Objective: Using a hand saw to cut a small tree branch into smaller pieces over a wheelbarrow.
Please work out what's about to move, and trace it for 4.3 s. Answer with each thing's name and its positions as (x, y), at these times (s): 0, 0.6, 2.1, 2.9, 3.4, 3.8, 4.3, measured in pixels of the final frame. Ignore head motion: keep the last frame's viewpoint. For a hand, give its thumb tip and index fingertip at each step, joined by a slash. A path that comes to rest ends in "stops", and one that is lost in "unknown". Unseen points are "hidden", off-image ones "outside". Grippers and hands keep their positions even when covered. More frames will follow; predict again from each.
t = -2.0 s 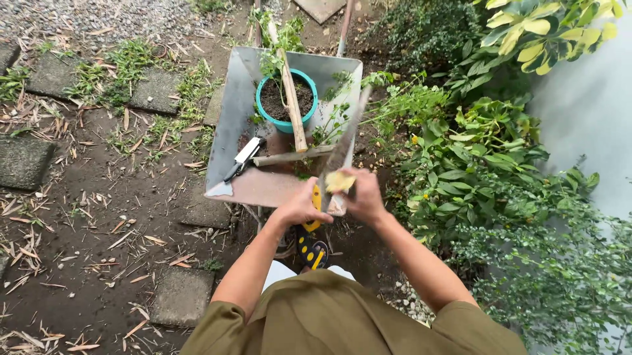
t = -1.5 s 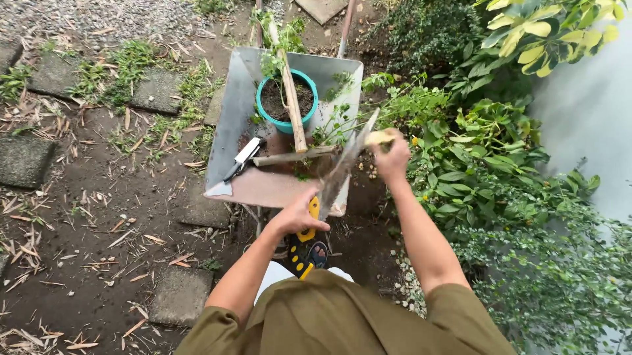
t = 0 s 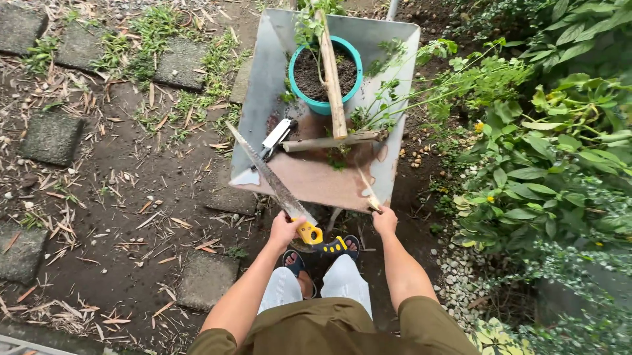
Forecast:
hand saw with yellow and black handle: (293, 209) (342, 190) (395, 177) (280, 161) (187, 159) (176, 159) (207, 167)
long pale leafy branch: (329, 64) (329, 64) (242, 16) (149, 197) (111, 221) (87, 220) (37, 200)
small pale wood offcut: (373, 201) (351, 187) stops
left hand: (305, 218)/(300, 215) (352, 207)/(341, 202) (317, 81)/(308, 77) (191, 168)/(195, 169) (168, 191)/(180, 192) (158, 195)/(170, 193) (184, 188)/(178, 179)
right hand: (375, 211)/(380, 205) (341, 234)/(360, 209) (386, 213)/(400, 203) (279, 208)/(281, 199) (187, 208)/(200, 197) (188, 196)/(196, 193) (201, 203)/(215, 192)

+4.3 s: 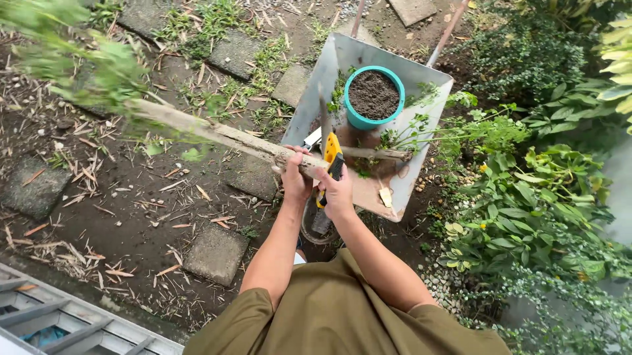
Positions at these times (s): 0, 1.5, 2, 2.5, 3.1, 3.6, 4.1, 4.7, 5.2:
hand saw with yellow and black handle: (330, 140) (464, 244) (443, 224) (441, 228) (451, 229) (443, 228) (441, 227) (441, 225) (443, 221)
long pale leafy branch: (212, 130) (338, 203) (337, 211) (342, 218) (332, 204) (337, 199) (338, 198) (341, 198) (343, 195)
left hand: (298, 154)/(292, 147) (413, 224)/(408, 214) (415, 239)/(410, 241) (395, 237)/(400, 220) (386, 210)/(386, 206) (384, 203)/(384, 201) (383, 202)/(384, 199) (417, 206)/(409, 198) (421, 201)/(407, 200)
right hand: (319, 168)/(325, 163) (455, 250)/(450, 250) (449, 229)/(441, 233) (439, 228)/(436, 231) (447, 255)/(456, 247) (442, 255)/(447, 247) (440, 255)/(447, 246) (440, 253)/(447, 244) (441, 247)/(447, 239)

